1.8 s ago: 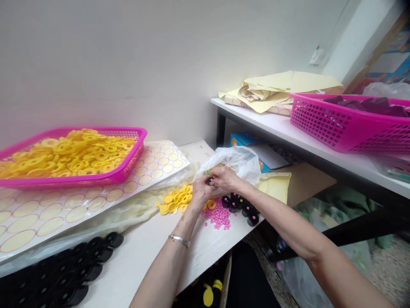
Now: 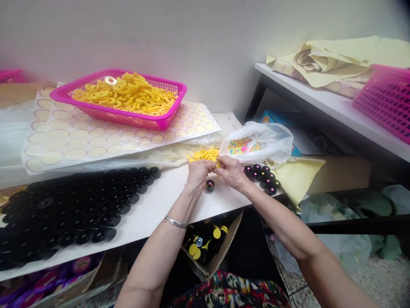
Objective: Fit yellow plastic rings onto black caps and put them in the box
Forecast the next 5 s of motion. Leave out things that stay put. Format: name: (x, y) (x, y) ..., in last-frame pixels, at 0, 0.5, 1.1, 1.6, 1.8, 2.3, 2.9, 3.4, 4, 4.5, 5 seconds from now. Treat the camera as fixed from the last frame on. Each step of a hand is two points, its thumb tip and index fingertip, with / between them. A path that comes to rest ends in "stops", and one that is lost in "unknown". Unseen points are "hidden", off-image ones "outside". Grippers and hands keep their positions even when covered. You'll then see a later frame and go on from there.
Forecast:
black round cap: (210, 185) (210, 185) (211, 188) (210, 190) (209, 189) (211, 190) (210, 187) (223, 215) (199, 212) (180, 210) (168, 213)
yellow plastic ring with tab: (218, 163) (210, 183) (212, 185) (210, 187) (210, 186) (211, 188) (210, 185) (223, 212) (225, 219) (182, 206) (170, 209)
left hand: (217, 163)/(214, 165) (204, 182)/(205, 185) (211, 179)/(210, 187) (210, 178)/(209, 185) (210, 179)/(209, 186) (210, 181)/(210, 188) (217, 191)/(212, 184) (229, 222)/(225, 205) (222, 212)/(227, 210) (191, 213)/(187, 199) (180, 215)/(175, 202)
right hand: (214, 169)/(217, 169) (211, 188)/(213, 187) (209, 178)/(207, 182) (208, 179)/(210, 182) (209, 181)/(211, 183) (210, 178)/(211, 184) (211, 181)/(214, 183) (224, 210)/(220, 212) (225, 212)/(223, 216) (189, 196)/(189, 204) (184, 184)/(181, 185)

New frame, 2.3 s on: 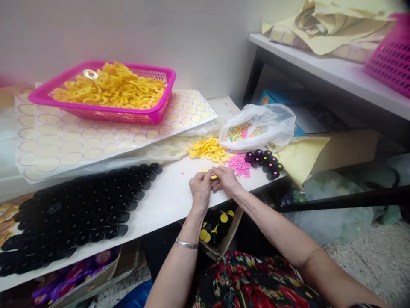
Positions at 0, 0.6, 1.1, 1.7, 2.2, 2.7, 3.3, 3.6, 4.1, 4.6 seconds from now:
black round cap: (213, 179) (212, 176) (228, 202) (204, 202) (185, 202) (173, 205) (181, 209) (188, 221) hidden hidden
yellow plastic ring with tab: (213, 177) (212, 174) (227, 199) (230, 205) (186, 197) (175, 201) (182, 205) (189, 217) (194, 230) (198, 239)
left hand: (212, 170)/(213, 176) (220, 179)/(215, 173) (234, 208)/(229, 192) (227, 199)/(231, 196) (196, 203)/(190, 190) (185, 205)/(179, 194) (192, 211)/(187, 196) (200, 224)/(199, 207) (211, 240)/(205, 228) (213, 247)/(206, 234)
right hand: (212, 167)/(213, 172) (213, 170)/(216, 172) (228, 197)/(224, 199) (229, 199)/(228, 202) (192, 187)/(193, 194) (186, 176)/(184, 176) (187, 191)/(191, 194) (191, 220)/(183, 211) (195, 242)/(186, 238) (190, 256)/(183, 247)

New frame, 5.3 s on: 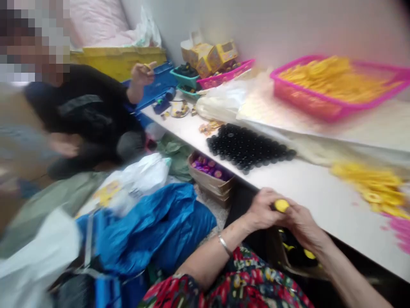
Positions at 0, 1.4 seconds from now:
black round cap: (279, 207) (311, 229)
yellow plastic ring with tab: (282, 205) (315, 228)
left hand: (291, 219)/(288, 203) (314, 241)/(317, 221)
right hand: (280, 208)/(274, 201) (309, 228)/(303, 215)

